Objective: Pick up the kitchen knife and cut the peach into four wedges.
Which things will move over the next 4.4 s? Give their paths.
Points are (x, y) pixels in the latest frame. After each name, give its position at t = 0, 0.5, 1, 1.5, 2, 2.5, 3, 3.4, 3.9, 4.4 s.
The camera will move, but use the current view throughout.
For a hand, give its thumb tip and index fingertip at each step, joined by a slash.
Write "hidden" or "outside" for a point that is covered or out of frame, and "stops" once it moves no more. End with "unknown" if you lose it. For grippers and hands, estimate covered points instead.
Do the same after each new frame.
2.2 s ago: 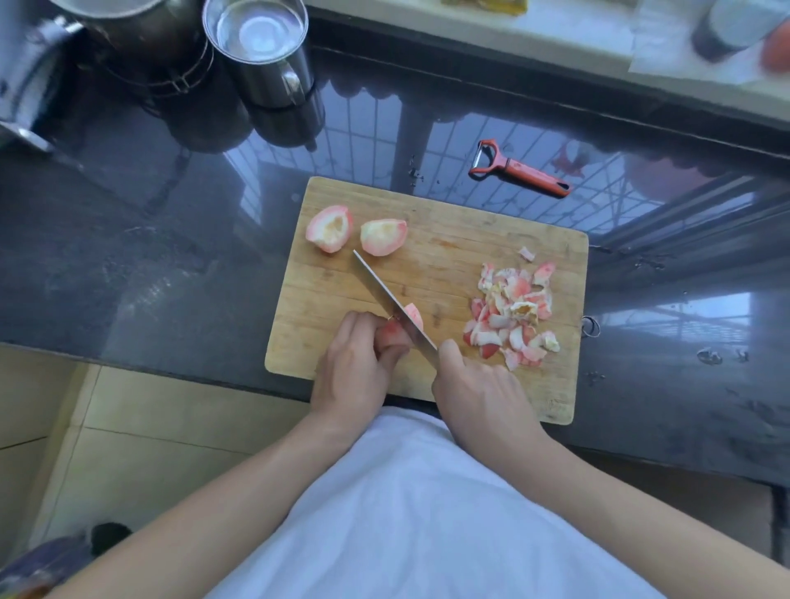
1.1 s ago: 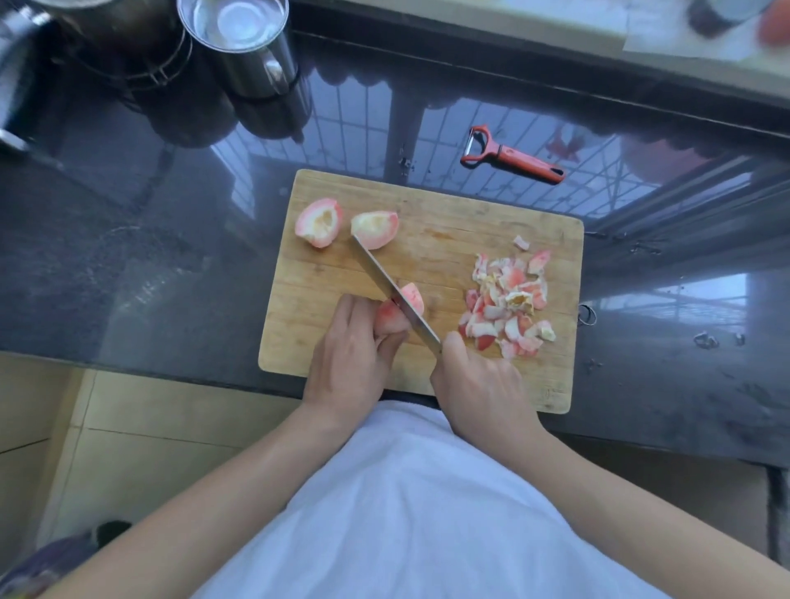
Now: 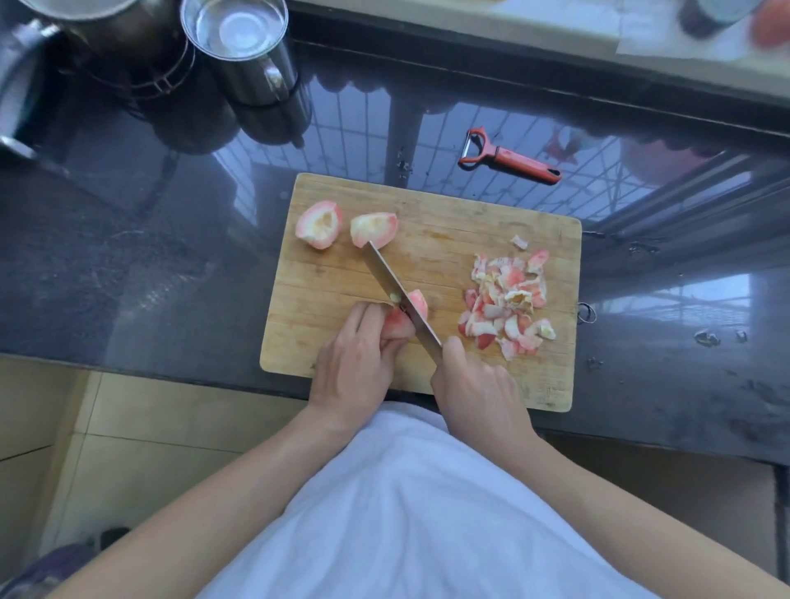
steel cleaver with wooden handle: (405, 300) (407, 292) (405, 303) (406, 307) (470, 271) (500, 264) (544, 268) (567, 273) (546, 284) (589, 309)
pink peeled peach wedge: (396, 325) (399, 315) (399, 326) (390, 325) (376, 340) (394, 336) (404, 331) (392, 334) stops
pink peeled peach wedge: (417, 304) (420, 292) (420, 306) (421, 303) (440, 293) (431, 246) stops
small white peach kernel: hidden hidden hidden hidden (378, 311) (378, 311) (379, 311) (379, 311) (380, 311) (425, 311)
left hand: (404, 333)/(388, 328) (400, 329)/(388, 317) (409, 335)/(390, 328) (402, 331)/(384, 332) (365, 363)/(366, 330) (400, 348)/(386, 323) (409, 331)/(405, 308) (442, 262)/(452, 252) (372, 314)/(392, 316) (495, 298)/(494, 300)
right hand: (460, 388)/(457, 372) (460, 381)/(459, 373) (458, 372)/(451, 368) (467, 381)/(456, 370) (487, 333)/(490, 338) (510, 323)/(509, 329) (548, 329)/(542, 336) (565, 337)/(560, 336) (549, 343)/(541, 342) (583, 365)/(577, 374)

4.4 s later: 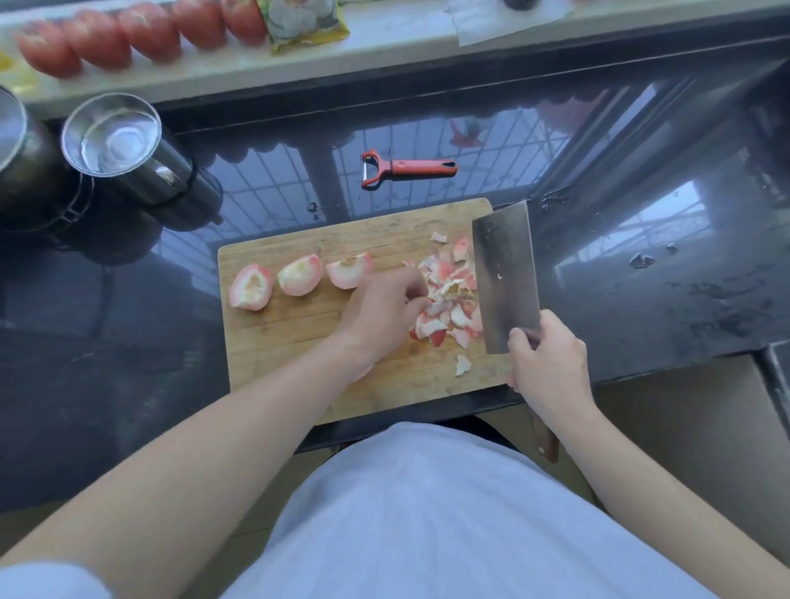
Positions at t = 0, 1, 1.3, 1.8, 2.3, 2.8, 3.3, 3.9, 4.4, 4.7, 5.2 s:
steel cleaver with wooden handle: (506, 278) (396, 322) (403, 325) (404, 321) (395, 320) (394, 319) (385, 315) (398, 295) (432, 299) (420, 304) (431, 318)
pink peeled peach wedge: (353, 362) (361, 359) (365, 360) (367, 358) (367, 361) (368, 359) (364, 360) (368, 356) (393, 361) (397, 360) (405, 359)
small white peach kernel: (373, 330) (456, 300) stops
left hand: (424, 298)/(423, 300) (360, 375)/(355, 365) (375, 368)/(357, 346) (379, 363)/(356, 351) (375, 369)/(358, 356) (375, 370)/(358, 358) (374, 369)/(354, 370) (366, 365)/(350, 375) (385, 373)/(384, 351) (385, 368)/(384, 362) (391, 367)/(391, 361)
right hand: (520, 330)/(517, 340) (425, 361)/(432, 373) (432, 364)/(439, 378) (432, 362)/(442, 378) (425, 359)/(441, 377) (425, 356)/(440, 373) (415, 352)/(428, 367) (425, 341)/(438, 358) (458, 341)/(462, 352) (451, 347)/(466, 362) (462, 357)/(470, 371)

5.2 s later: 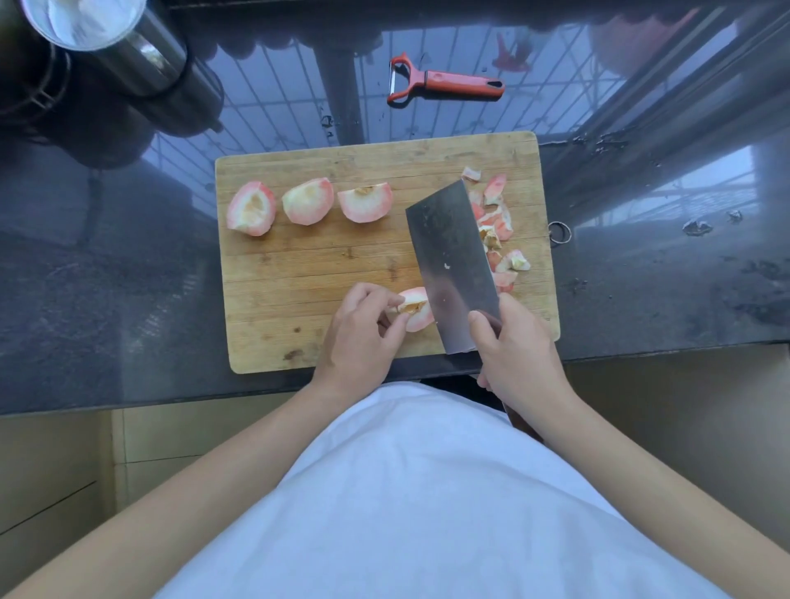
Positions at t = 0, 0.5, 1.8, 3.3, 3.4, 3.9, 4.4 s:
steel cleaver with wooden handle: (453, 267) (449, 272) (442, 274) (493, 261) (489, 262) (476, 263) (451, 273)
pink peeled peach wedge: (416, 309) (413, 312) (409, 315) (426, 319) stops
left hand: (401, 315)/(401, 310) (401, 321)/(399, 322) (397, 319)/(397, 322) (412, 330)/(431, 301) (419, 321)/(414, 310) (420, 321)/(406, 324) (423, 320)/(408, 325)
right hand: (482, 314)/(488, 330) (473, 317)/(482, 336) (461, 314)/(456, 317) (513, 308)/(512, 324) (509, 312)/(509, 327) (499, 316)/(510, 335) (478, 323)/(500, 345)

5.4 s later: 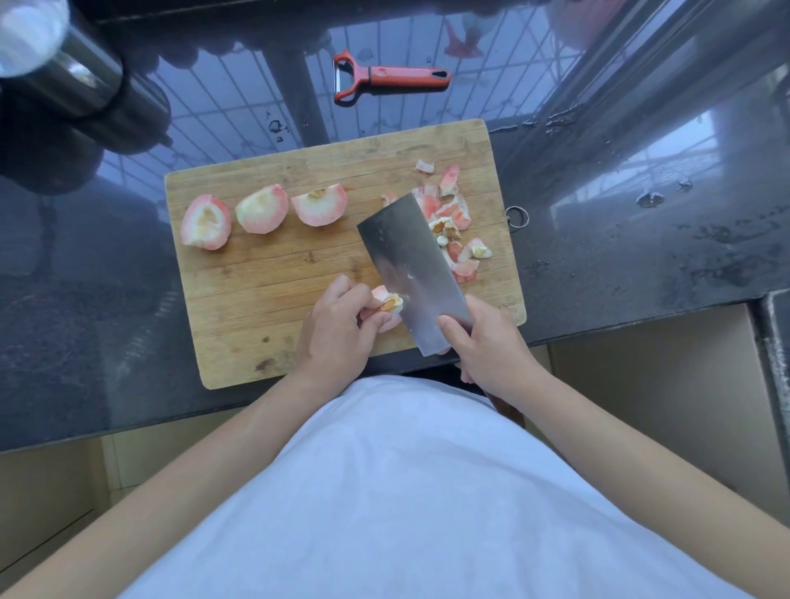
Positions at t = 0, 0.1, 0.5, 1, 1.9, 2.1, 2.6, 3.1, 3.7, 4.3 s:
steel cleaver with wooden handle: (415, 270) (411, 270) (402, 266) (424, 243) (475, 208) (462, 210) (478, 214) (404, 266) (406, 272) (397, 272)
pink peeled peach wedge: (386, 309) (385, 308) (385, 310) (388, 309) (361, 288) (274, 272) (254, 276) stops
pink peeled peach wedge: (320, 205) (320, 205) (320, 205) (320, 205) (320, 205) (320, 205) (340, 217) (363, 311) stops
brown and white peach pit piece: (391, 303) (388, 301) (388, 303) (392, 253) hidden hidden hidden hidden hidden hidden
left hand: (380, 313)/(369, 317) (379, 313)/(367, 316) (377, 314)/(369, 316) (387, 256)/(377, 253) (345, 296)/(355, 277) (274, 274)/(274, 260) (338, 211)/(344, 205) (359, 316)/(359, 303) (356, 315)/(355, 296) (357, 319)/(355, 305)
right hand: (446, 316)/(453, 330) (442, 316)/(451, 330) (434, 309)/(442, 322) (452, 289)/(458, 303) (497, 255)/(494, 270) (482, 255)/(478, 267) (501, 263)/(497, 279) (433, 306)/(439, 318) (432, 314)/(429, 320) (420, 313)/(416, 311)

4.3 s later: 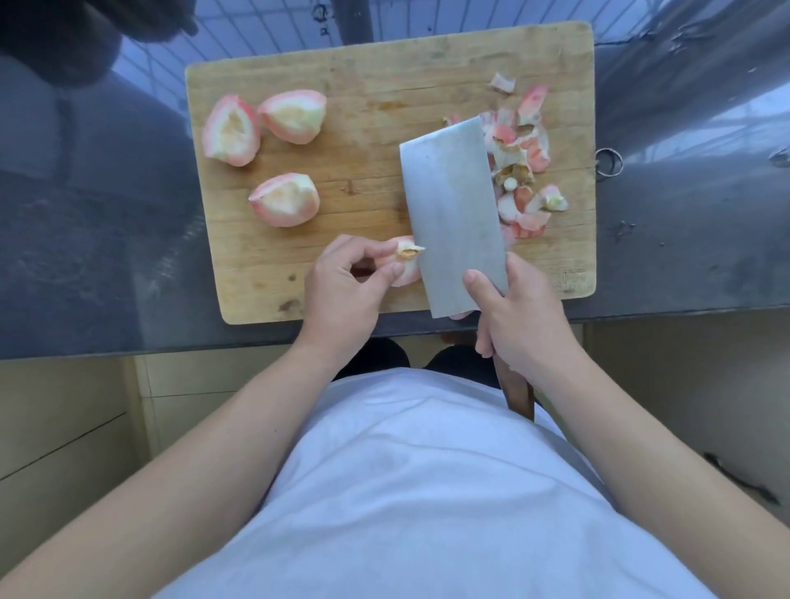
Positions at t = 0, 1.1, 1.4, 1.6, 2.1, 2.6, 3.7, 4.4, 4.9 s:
steel cleaver with wooden handle: (453, 216) (507, 217) (502, 202) (490, 199) (467, 202) (457, 202) (436, 185) (428, 186) (427, 195)
pink peeled peach wedge: (402, 261) (422, 223) (422, 219) (419, 222) (411, 234) (407, 238) (398, 240) stops
left hand: (397, 267)/(397, 251) (386, 238)/(397, 202) (431, 239)/(410, 214) (408, 241)/(408, 219) (401, 244)/(403, 230) (400, 248)/(398, 242) (398, 247)/(392, 247) (396, 250)/(387, 253) (391, 248)/(385, 252)
right hand: (474, 269)/(468, 266) (528, 275)/(524, 280) (527, 265)/(524, 274) (515, 261)/(514, 270) (489, 262)/(488, 268) (481, 263)/(483, 267) (461, 245)/(458, 239) (453, 248)/(454, 249) (450, 253)/(449, 250)

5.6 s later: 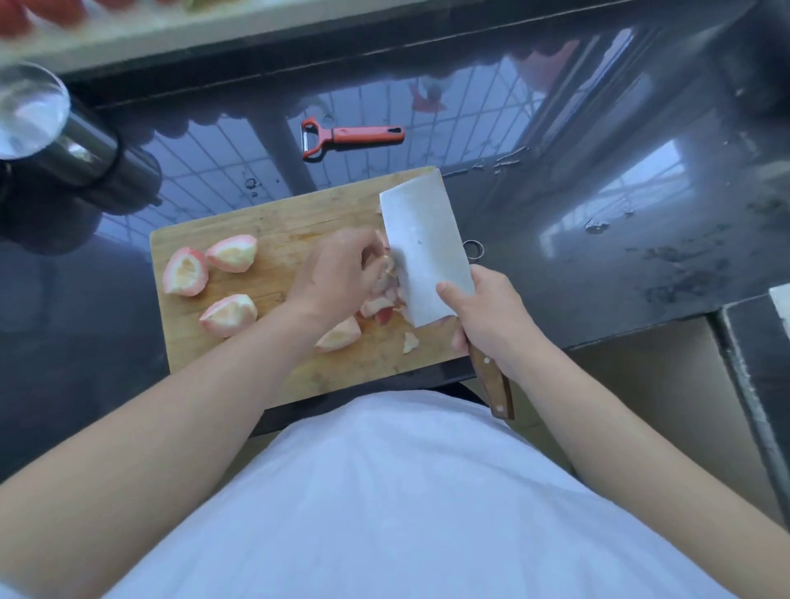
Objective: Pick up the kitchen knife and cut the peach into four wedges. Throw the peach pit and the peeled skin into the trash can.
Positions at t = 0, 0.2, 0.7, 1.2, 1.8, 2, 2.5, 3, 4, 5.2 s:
steel cleaver with wooden handle: (427, 248) (472, 248) (448, 256) (428, 281) (437, 291) (482, 270) (392, 212) (472, 211) (423, 297) (418, 294)
pink peeled peach wedge: (339, 333) (339, 333) (337, 329) (202, 320) (206, 351) stops
pile of pink peach peels and scraps: (388, 288) (388, 288) (388, 288) (388, 288) (388, 288) (388, 288) (388, 288) (388, 288) (407, 274) (403, 280)
left hand: (374, 260)/(380, 263) (378, 256)/(383, 248) (339, 330)/(328, 302) (201, 322)/(194, 302) (196, 348)/(187, 357) (168, 367)/(172, 367) (324, 365)/(333, 358) (346, 299)/(338, 288) (410, 267)/(402, 250) (444, 278)/(439, 248)
right hand: (444, 280)/(436, 281) (489, 275)/(482, 278) (467, 284)/(461, 287) (442, 314)/(436, 314) (448, 326)/(443, 328) (500, 307)/(498, 316) (468, 221)/(460, 216) (508, 237)/(518, 243) (419, 334)/(437, 300) (434, 364)/(431, 302)

